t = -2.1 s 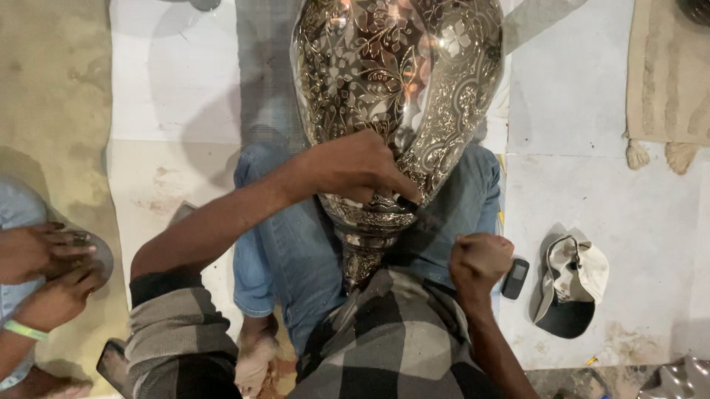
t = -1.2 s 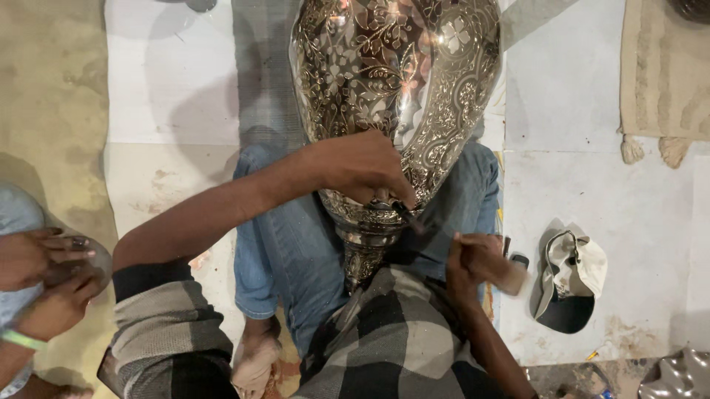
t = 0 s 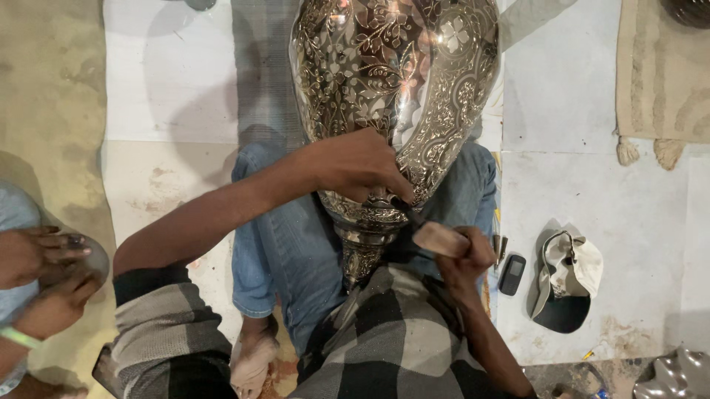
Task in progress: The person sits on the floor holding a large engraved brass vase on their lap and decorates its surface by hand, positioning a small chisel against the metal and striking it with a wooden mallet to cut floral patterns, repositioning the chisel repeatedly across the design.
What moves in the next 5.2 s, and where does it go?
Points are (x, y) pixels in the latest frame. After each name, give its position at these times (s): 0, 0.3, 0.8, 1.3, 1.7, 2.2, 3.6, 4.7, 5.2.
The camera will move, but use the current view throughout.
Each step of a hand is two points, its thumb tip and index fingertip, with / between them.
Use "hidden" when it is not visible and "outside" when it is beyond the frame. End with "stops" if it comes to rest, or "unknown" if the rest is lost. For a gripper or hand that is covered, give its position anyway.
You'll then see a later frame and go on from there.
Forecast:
small metal chisel: (404, 208) (410, 198) (404, 196) (404, 196) (406, 197) (408, 197) (402, 196) (258, 145) (247, 140)
wooden stick mallet: (444, 241) (458, 234) (462, 216) (455, 219) (505, 259) (456, 222) (466, 224) (472, 206) (460, 185)
left hand: (382, 179)/(396, 194) (390, 178)/(414, 193) (385, 183)/(407, 189) (384, 175)/(411, 187) (382, 175)/(414, 188) (380, 170)/(415, 189) (382, 178)/(410, 191) (275, 151)/(268, 144) (246, 138)/(256, 132)
right hand: (436, 238)/(449, 236) (446, 232)/(454, 233) (434, 228)/(444, 230) (459, 238)/(464, 226) (461, 226)/(472, 232) (456, 231)/(462, 235) (451, 230)/(459, 229) (426, 236)/(435, 229) (439, 209)/(430, 173)

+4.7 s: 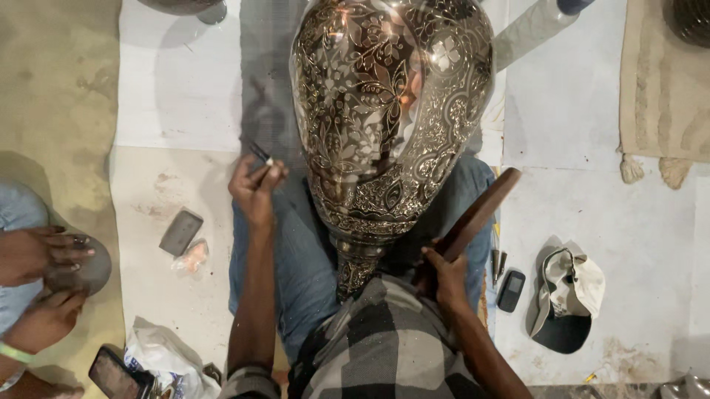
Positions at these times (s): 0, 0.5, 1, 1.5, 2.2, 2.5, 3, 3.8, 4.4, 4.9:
small metal chisel: (260, 153) (248, 149) outside outside hidden hidden hidden (240, 153) (322, 195) (322, 186)
wooden stick mallet: (473, 219) (459, 198) (454, 187) (453, 187) (445, 201) (446, 199) (457, 188) (452, 204) (479, 229) (466, 232)
left hand: (276, 160)/(270, 152) (248, 146)/(258, 141) outside outside outside outside (314, 0)/(336, 7) (259, 154)/(245, 151) (321, 201)/(333, 191) (343, 188)/(322, 170)
right hand: (425, 247)/(435, 241) (438, 221)/(430, 185) (432, 206)/(416, 170) (436, 202)/(418, 189) (435, 190)/(431, 197) (435, 194)/(425, 195) (448, 194)/(426, 174) (448, 222)/(434, 214) (462, 254)/(457, 243) (434, 286)/(440, 258)

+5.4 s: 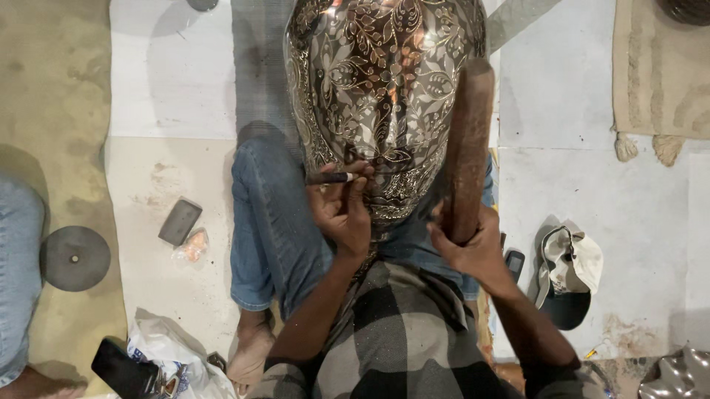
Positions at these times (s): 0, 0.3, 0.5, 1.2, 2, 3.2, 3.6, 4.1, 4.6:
wooden stick mallet: (467, 153) (356, 179) (345, 169) (335, 167) (334, 195) (330, 185) (345, 184) (329, 186) (344, 186)
left hand: (360, 181)/(337, 163) (364, 187)/(358, 189) (365, 191)/(365, 184) (360, 179)/(357, 173) (351, 196)/(349, 188) (348, 198)/(351, 190) (350, 195)/(355, 189) (349, 195)/(349, 186) (349, 189)/(350, 181)
right hand: (429, 229)/(436, 218) (453, 206)/(446, 178) (451, 182)/(437, 147) (438, 168)/(416, 139) (392, 158)/(392, 154) (385, 163)/(406, 153) (396, 162)/(418, 157) (383, 161)/(396, 149) (398, 163)/(412, 153)

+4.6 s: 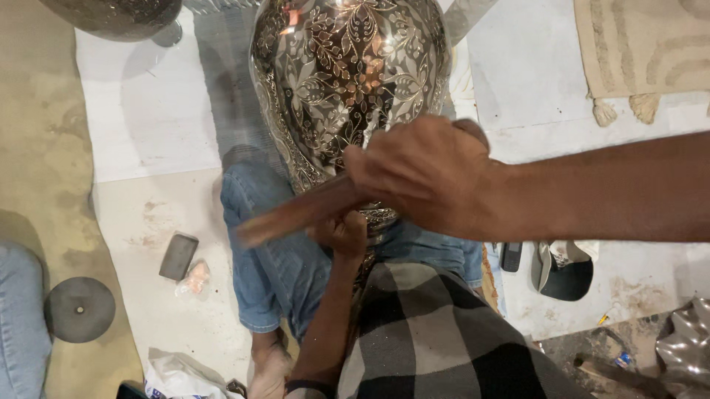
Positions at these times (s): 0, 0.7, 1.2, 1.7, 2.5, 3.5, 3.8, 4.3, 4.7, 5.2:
small metal chisel: hidden hidden (336, 191) (324, 188) hidden hidden hidden hidden hidden (345, 172)
wooden stick mallet: (333, 197) (303, 180) (318, 173) (304, 169) (311, 183) (259, 200) (309, 181) (295, 184) (316, 168) (434, 121)
left hand: (341, 197)/(340, 189) (330, 188)/(317, 180) (336, 183)/(333, 180) (340, 187)/(339, 178) (335, 191)/(335, 187) (339, 188)/(334, 181) (337, 187)/(333, 183) (334, 187)/(332, 180) (332, 196)/(334, 181) (355, 173)/(360, 165)
right hand: (382, 167)/(393, 155) (398, 180)/(386, 161) (377, 141)/(392, 133) (383, 162)/(367, 134) (372, 147)/(389, 150) (339, 182)/(334, 155) (366, 150)/(369, 131) (358, 153)/(373, 143) (384, 142)/(392, 141) (414, 216)/(421, 205)

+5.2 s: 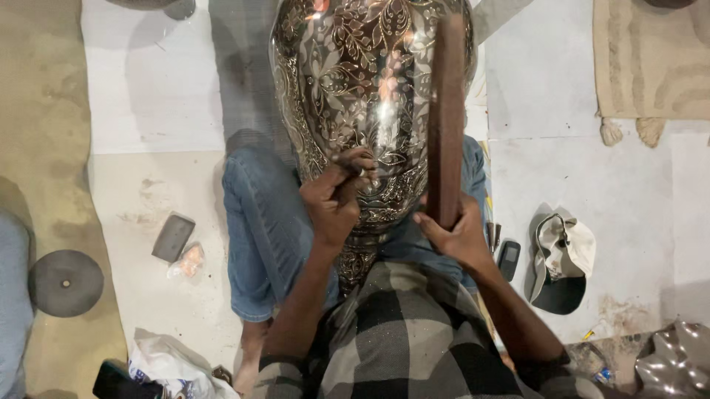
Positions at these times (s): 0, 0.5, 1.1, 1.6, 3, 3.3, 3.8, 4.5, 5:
small metal chisel: (353, 167) (363, 172) hidden hidden hidden hidden hidden hidden (214, 155)
wooden stick mallet: (446, 124) (426, 147) (381, 148) (377, 118) (389, 152) (399, 134) (392, 149) (419, 100) (540, 130)
left hand: (362, 170)/(368, 161) (346, 174)/(363, 156) (363, 166)/(371, 155) (361, 168)/(373, 154) (353, 176)/(370, 157) (351, 179)/(371, 157) (351, 182)/(368, 163) (347, 183)/(369, 161) (222, 160)/(225, 151)
right hand: (417, 217)/(424, 207) (443, 222)/(456, 201) (488, 197)/(480, 168) (474, 193)/(478, 166) (491, 196)/(492, 169) (475, 197)/(479, 168) (483, 202)/(484, 170) (468, 184)/(491, 165) (467, 193)/(481, 187)

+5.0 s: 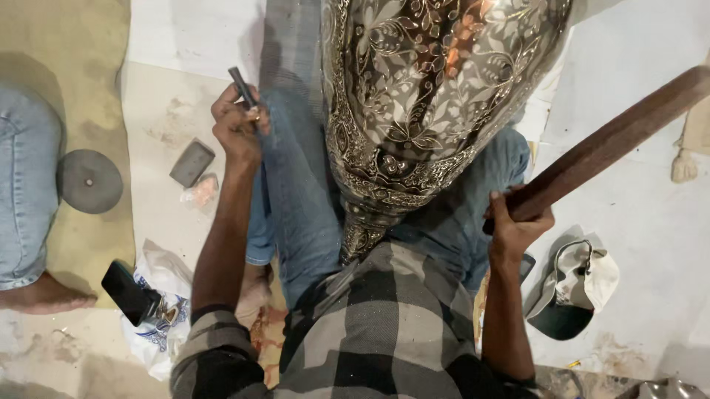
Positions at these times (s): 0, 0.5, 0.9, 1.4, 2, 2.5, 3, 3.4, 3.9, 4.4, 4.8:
small metal chisel: (244, 90) (227, 258) hidden hidden hidden hidden hidden (276, 81) (298, 91) (326, 104) (391, 110)
wooden stick mallet: (599, 146) (494, 170) (483, 173) (472, 171) (469, 163) (467, 159) (484, 164) (492, 166) (485, 167) (489, 159) (493, 187)
left hand: (251, 97)/(256, 88) (238, 239)/(229, 233) (226, 271)/(227, 292) (272, 197)/(277, 215) (271, 189)/(276, 207) (266, 203)/(271, 219) (242, 225)/(248, 238) (299, 66)/(276, 62) (281, 132)/(259, 118) (343, 116)/(338, 94) (390, 114)/(410, 89)
right hand: (495, 193)/(511, 191) (456, 210)/(462, 209) (449, 211)/(454, 206) (440, 211)/(443, 207) (439, 200)/(441, 196) (437, 196)/(439, 191) (453, 197)/(458, 196) (459, 199)/(463, 197) (453, 197)/(460, 196) (450, 195)/(458, 195) (451, 211)/(466, 205)

